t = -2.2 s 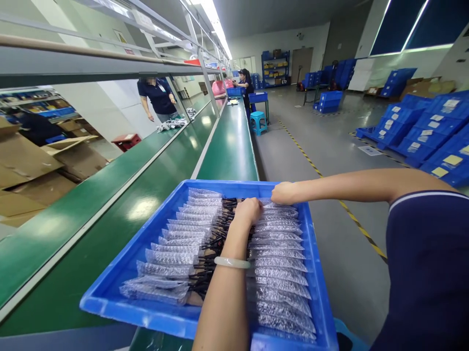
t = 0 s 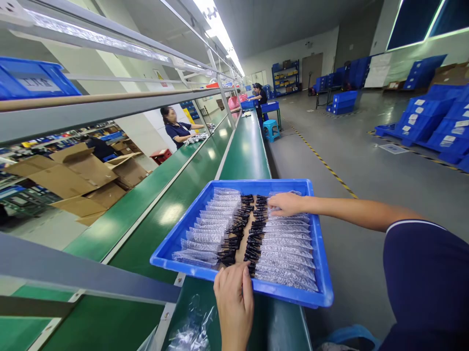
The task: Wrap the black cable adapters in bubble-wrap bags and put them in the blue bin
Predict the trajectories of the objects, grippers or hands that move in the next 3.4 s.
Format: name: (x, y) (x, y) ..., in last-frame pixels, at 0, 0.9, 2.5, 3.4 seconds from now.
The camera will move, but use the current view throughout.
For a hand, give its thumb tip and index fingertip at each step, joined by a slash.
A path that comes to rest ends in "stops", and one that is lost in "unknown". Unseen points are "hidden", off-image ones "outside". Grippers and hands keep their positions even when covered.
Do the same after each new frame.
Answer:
right hand: (273, 214)/(272, 211) (270, 220)/(263, 222) (273, 247)/(268, 260) unknown

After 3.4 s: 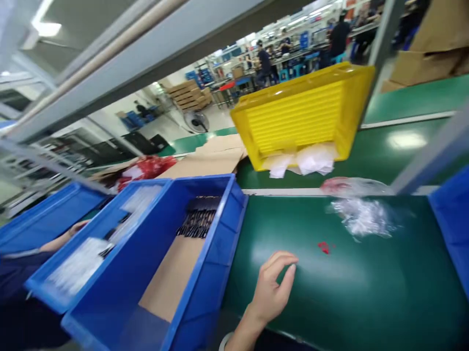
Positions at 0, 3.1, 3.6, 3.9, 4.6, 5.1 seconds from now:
bunch of black cable adapters: (208, 224) (212, 229) (208, 223) (174, 204) (319, 234) (272, 270)
left hand: (294, 268)/(302, 266) (226, 215)/(220, 206) (220, 214)/(215, 200) (174, 193)/(167, 170) (319, 243)/(295, 190) (242, 272)/(239, 252)

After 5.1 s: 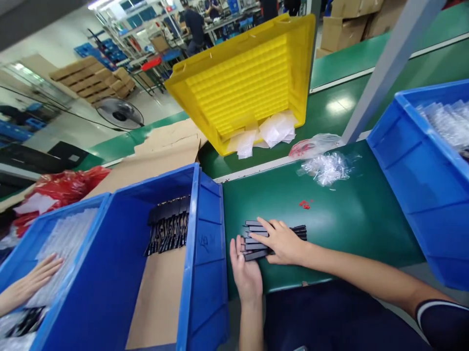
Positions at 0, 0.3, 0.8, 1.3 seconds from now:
bunch of black cable adapters: (267, 239) (265, 233) stops
left hand: (240, 254)/(230, 238) (254, 259)/(248, 249) (264, 273)/(264, 272) (261, 275)/(267, 262)
right hand: (267, 258)/(250, 234) (270, 249)/(252, 230) (281, 250)/(274, 247) (279, 232)/(272, 232)

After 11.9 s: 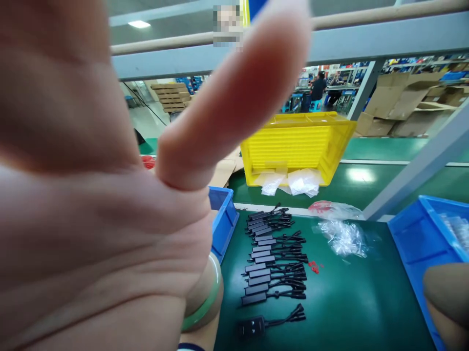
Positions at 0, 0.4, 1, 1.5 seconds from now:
black cable adapter: hidden (312, 228) (261, 199) (260, 211)

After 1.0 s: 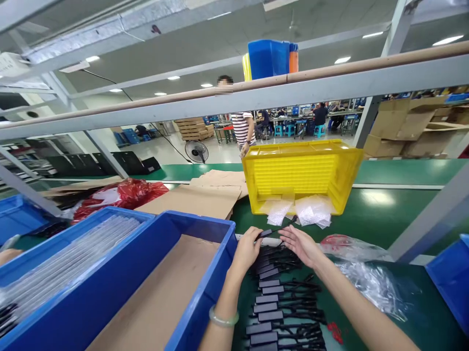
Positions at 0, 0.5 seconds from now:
black cable adapter: (267, 233) (266, 245)
left hand: (260, 239)/(267, 234) (259, 245)/(266, 246)
right hand: (288, 226)/(281, 231) (268, 243)/(266, 244)

